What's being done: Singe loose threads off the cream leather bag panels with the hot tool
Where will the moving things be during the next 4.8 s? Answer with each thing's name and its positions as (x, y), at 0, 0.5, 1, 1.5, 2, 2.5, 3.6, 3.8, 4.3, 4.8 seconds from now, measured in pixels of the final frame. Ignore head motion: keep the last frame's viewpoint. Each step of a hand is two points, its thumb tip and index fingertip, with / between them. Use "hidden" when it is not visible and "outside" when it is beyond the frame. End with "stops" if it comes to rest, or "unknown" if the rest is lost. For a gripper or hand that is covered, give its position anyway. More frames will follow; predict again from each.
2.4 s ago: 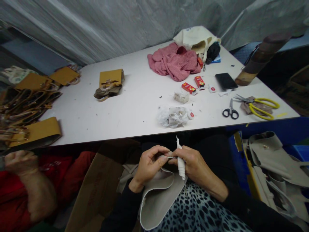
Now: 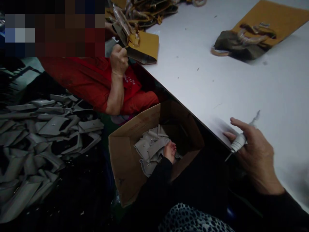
white wrapped hot tool: (240, 140) (226, 136) (223, 134) (263, 165) hidden hidden hidden hidden outside hidden
cream leather bag panel: (155, 148) (156, 142) (155, 145) (152, 150) outside hidden hidden hidden outside outside
left hand: (172, 139)/(175, 142) (158, 138)/(159, 140) unknown
right hand: (225, 135)/(232, 123) (212, 133)/(217, 128) (211, 132)/(215, 128) (248, 154)/(252, 144) unknown

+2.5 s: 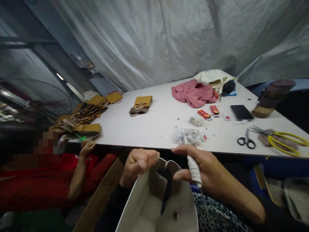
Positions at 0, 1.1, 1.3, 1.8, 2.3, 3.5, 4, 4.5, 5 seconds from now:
white wrapped hot tool: (194, 169) (200, 169) (198, 169) (186, 167) (208, 151) (204, 135) (206, 145) (207, 153) (207, 135)
cream leather bag panel: (159, 200) (173, 188) (170, 186) (170, 184) (177, 168) (182, 170) (184, 171) (187, 168) (179, 163)
left hand: (144, 164)/(140, 175) (163, 157)/(159, 171) (165, 165)/(163, 170) (179, 169)/(179, 163) (180, 156)/(179, 161) (187, 157)/(186, 159) (191, 159)/(190, 161) (189, 157)/(187, 160) (180, 148)/(177, 153)
right hand: (174, 178)/(175, 155) (182, 166)/(187, 167) (181, 166)/(185, 168) (176, 162)/(177, 165) (197, 146)/(193, 141) (193, 133)/(194, 135) (196, 145)/(195, 152) (196, 150)/(193, 155) (197, 132)/(196, 134)

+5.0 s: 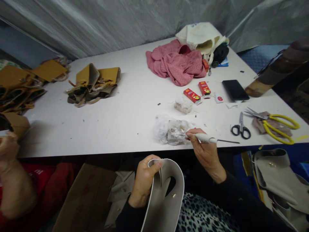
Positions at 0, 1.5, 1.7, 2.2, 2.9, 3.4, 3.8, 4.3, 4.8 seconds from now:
white wrapped hot tool: (204, 138) (184, 148) (189, 162) (189, 200) (190, 193) (180, 191) (175, 193) (176, 187) (176, 190)
cream leather bag panel: (165, 195) (167, 206) (166, 207) (164, 216) (167, 229) outside outside (152, 228) (143, 215)
left hand: (164, 160)/(161, 164) (167, 166)/(163, 166) (166, 166)/(163, 166) (167, 170)/(164, 169) (172, 181)/(167, 178) (173, 198)/(167, 188) (126, 199)/(125, 192) outside outside
right hand: (189, 134)/(187, 136) (171, 153)/(172, 160) (173, 164)/(173, 167) (177, 189)/(173, 185) (175, 188)/(173, 179) (165, 190)/(169, 187) (163, 187)/(170, 188) (164, 181)/(170, 183) (168, 184)/(171, 185)

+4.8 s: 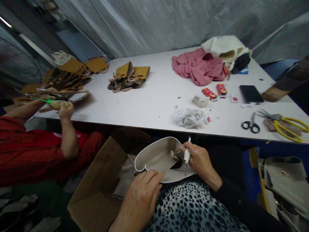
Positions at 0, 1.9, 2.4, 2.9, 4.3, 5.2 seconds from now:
white wrapped hot tool: (187, 154) (184, 153) (190, 157) (195, 154) (216, 121) (202, 117)
cream leather bag panel: (162, 161) (152, 182) (153, 181) (158, 182) (176, 153) (175, 155)
right hand: (181, 148)/(183, 152) (168, 160)/(172, 144) (174, 157)/(176, 152) (180, 153)/(178, 151) (203, 116)/(202, 119) (193, 116)/(195, 117)

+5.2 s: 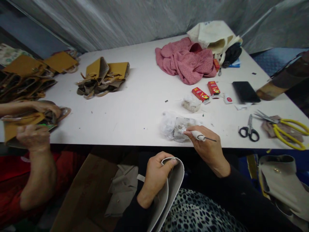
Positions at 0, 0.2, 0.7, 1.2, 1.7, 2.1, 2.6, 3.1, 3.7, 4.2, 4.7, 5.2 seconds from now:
white wrapped hot tool: (197, 135) (209, 142) (207, 151) (209, 158) (210, 135) (187, 125) (205, 145) (198, 152) (208, 198) (216, 203) (228, 195) (193, 187)
cream leather bag panel: (167, 193) (168, 195) (173, 200) (175, 200) (163, 196) (163, 199) (165, 206) (167, 210) (169, 214) (171, 220) (170, 222) (171, 226)
left hand: (175, 160)/(175, 161) (178, 162)/(177, 162) (182, 165)/(182, 167) (183, 169)/(181, 171) (167, 159)/(165, 160) (170, 161)/(167, 162) (174, 167)/(173, 168) (178, 173)/(176, 171) (179, 175)/(177, 175) (180, 178)/(176, 177) (180, 178)/(176, 177) (184, 184)/(182, 183)
right hand: (185, 134)/(187, 134) (196, 140)/(191, 145) (192, 152)/(189, 159) (194, 158)/(190, 166) (196, 132)/(193, 133) (181, 127)/(185, 130) (191, 147)/(187, 154) (184, 158)/(184, 165) (187, 192)/(190, 192) (193, 194)/(190, 191) (203, 177)/(194, 173) (177, 185)/(181, 178)

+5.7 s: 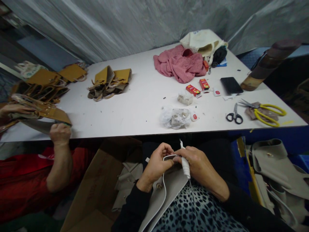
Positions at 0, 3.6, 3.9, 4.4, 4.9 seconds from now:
white wrapped hot tool: (185, 165) (136, 135) (136, 136) (166, 173) (183, 170)
cream leather bag panel: hidden (107, 174) (98, 184) (129, 207) (149, 198)
left hand: (178, 161)/(172, 153) (108, 171)/(113, 175) (61, 203)/(74, 214) (70, 195)/(77, 225) (85, 192)/(93, 216)
right hand: (175, 158)/(175, 157) (131, 141)/(131, 133) (128, 139)/(130, 133) (150, 183)/(148, 164) (171, 167)/(173, 161)

